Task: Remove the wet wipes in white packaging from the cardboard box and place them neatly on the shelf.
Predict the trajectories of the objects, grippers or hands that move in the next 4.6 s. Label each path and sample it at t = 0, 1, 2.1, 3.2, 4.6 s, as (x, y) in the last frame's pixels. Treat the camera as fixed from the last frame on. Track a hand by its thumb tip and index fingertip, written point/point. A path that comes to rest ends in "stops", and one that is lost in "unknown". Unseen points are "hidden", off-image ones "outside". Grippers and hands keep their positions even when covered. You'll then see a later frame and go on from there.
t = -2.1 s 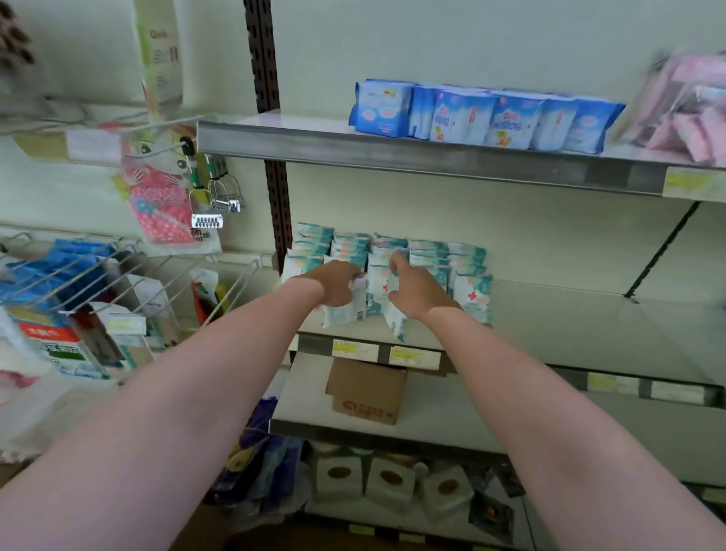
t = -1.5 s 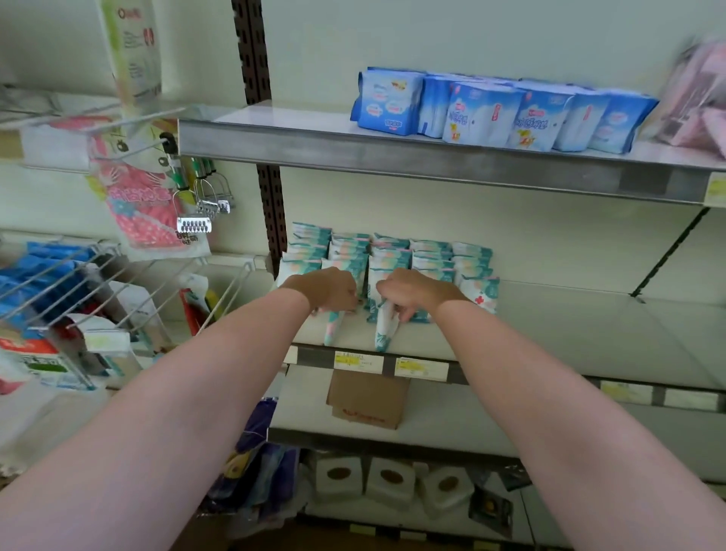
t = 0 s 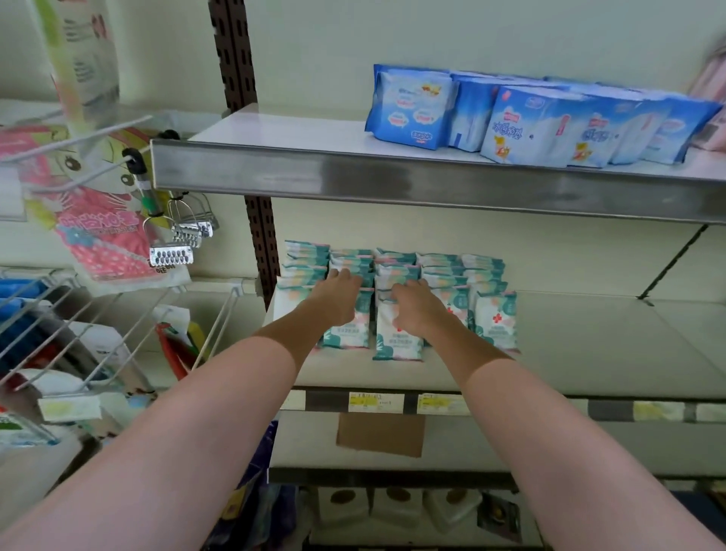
white and teal wet wipes pack: (348, 322) (350, 320) (344, 306) stops
left hand: (346, 303)/(355, 281) (332, 330)/(339, 315) outside outside outside
right hand: (405, 313)/(397, 296) (381, 349)/(381, 326) outside outside outside

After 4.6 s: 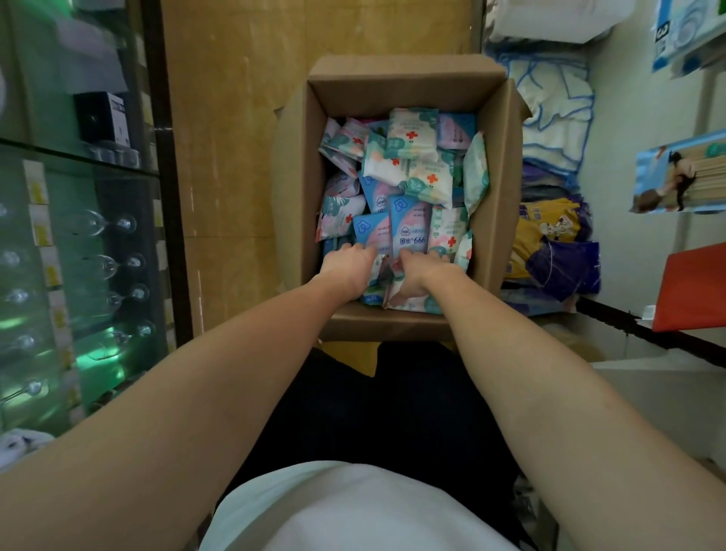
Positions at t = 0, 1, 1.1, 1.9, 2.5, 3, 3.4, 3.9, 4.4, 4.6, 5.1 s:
white and teal wet wipes pack: (375, 273) (383, 260) (392, 268) outside outside outside outside outside outside outside outside
white and teal wet wipes pack: (411, 298) (420, 261) (424, 274) outside outside outside outside outside stops
left hand: (360, 270)/(369, 251) (362, 260)/(372, 246) (369, 266)/(375, 259) outside outside outside outside outside outside outside outside
right hand: (389, 307)/(403, 259) (413, 271)/(428, 252) (422, 283)/(438, 262) outside outside outside outside outside outside outside outside

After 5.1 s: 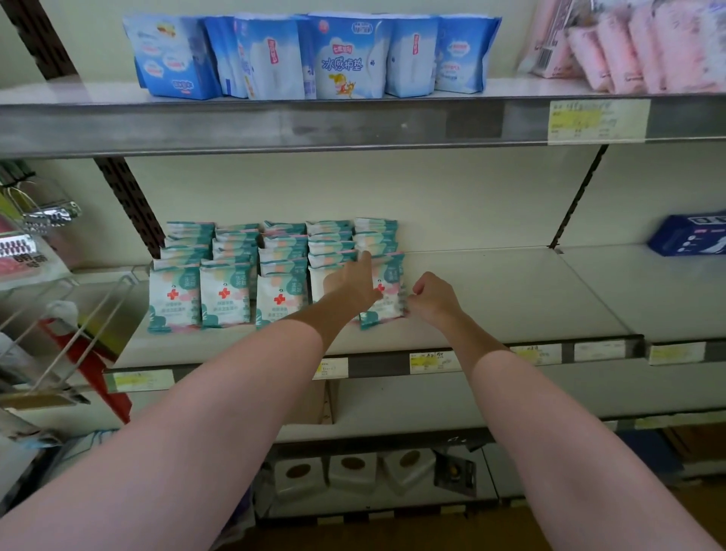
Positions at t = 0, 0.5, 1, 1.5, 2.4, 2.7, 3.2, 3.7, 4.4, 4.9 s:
left hand: (377, 292)/(364, 262) (361, 297)/(367, 266) (245, 359)/(249, 335) outside outside outside outside outside outside outside
right hand: (409, 298)/(416, 291) (407, 296)/(415, 291) (301, 349)/(302, 342) outside outside outside outside outside outside outside

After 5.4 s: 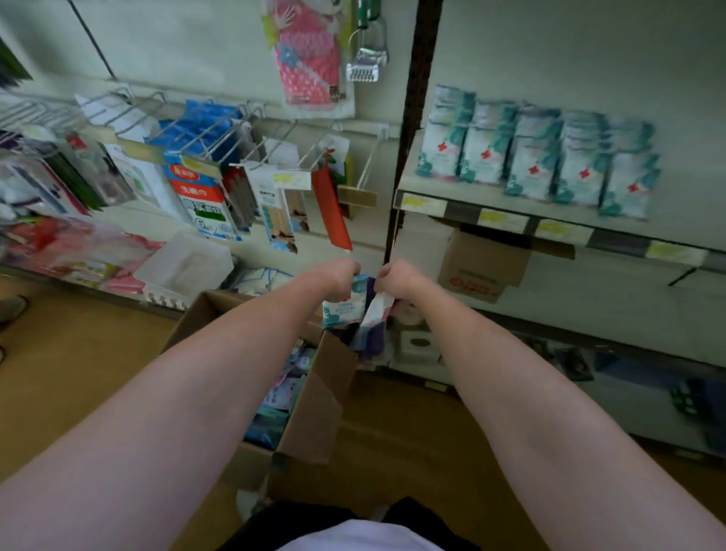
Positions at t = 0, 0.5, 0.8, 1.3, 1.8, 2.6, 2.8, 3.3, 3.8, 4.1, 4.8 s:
white and teal wet wipes pack: (344, 304) (399, 235) (415, 200) (427, 163) (432, 161) (442, 160) (442, 161) (443, 164) (440, 155) stops
white and teal wet wipes pack: (373, 318) (436, 230) (458, 212) (471, 189) (478, 163) stops
left hand: (340, 287)/(352, 282) (398, 221)/(413, 200) (412, 175)/(430, 156) (423, 142)/(437, 142) (429, 141)/(447, 130) (443, 143)/(454, 121) (444, 143)/(458, 121) (438, 148)/(448, 128) (418, 211)/(423, 197) (371, 303)/(365, 292) (255, 383)/(255, 374)
right hand: (380, 286)/(376, 290) (444, 228)/(449, 219) (448, 183)/(464, 191) (460, 153)/(480, 157) (478, 158)/(492, 147) (481, 171)/(480, 140) (483, 165)/(480, 137) (483, 172)/(488, 147) (456, 229)/(454, 217) (400, 307)/(397, 291) (303, 367)/(301, 349)

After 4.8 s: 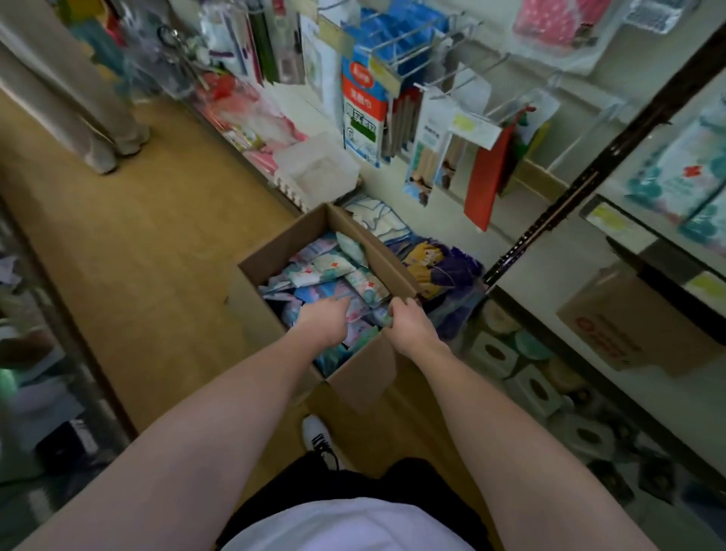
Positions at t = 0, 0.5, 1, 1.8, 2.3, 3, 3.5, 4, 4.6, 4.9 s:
white and teal wet wipes pack: (332, 266) (332, 266) (332, 266) (343, 266) (333, 253) (422, 272) (619, 273) outside outside outside
white and teal wet wipes pack: (366, 286) (366, 286) (366, 286) (354, 300) (361, 291) (466, 283) (693, 301) outside outside outside
left hand: (338, 317)/(341, 308) (321, 287)/(325, 280) (325, 274)/(330, 262) (334, 264)/(343, 247) (327, 258)/(330, 258) (430, 256)/(434, 242) (634, 250)/(643, 238) outside outside outside
right hand: (386, 326)/(391, 308) (356, 295)/(364, 283) (359, 278)/(364, 273) (351, 305)/(365, 280) (359, 285)/(370, 273) (463, 300)/(467, 278) (687, 311)/(689, 301) outside outside outside

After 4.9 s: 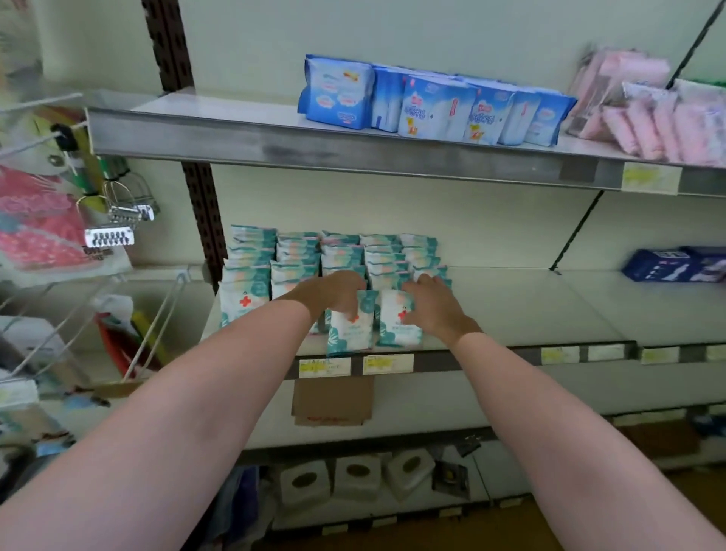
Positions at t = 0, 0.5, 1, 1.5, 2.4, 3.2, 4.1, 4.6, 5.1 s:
white and teal wet wipes pack: outside outside outside outside outside outside outside outside (96, 547)
left hand: (353, 314)/(362, 279) (349, 310)/(349, 283) (349, 305)/(352, 278) (287, 357)/(287, 332) outside outside outside outside outside
right hand: (400, 317)/(403, 284) (393, 310)/(393, 278) (394, 309)/(387, 279) (335, 351)/(332, 333) outside outside outside outside (94, 548)/(103, 523)

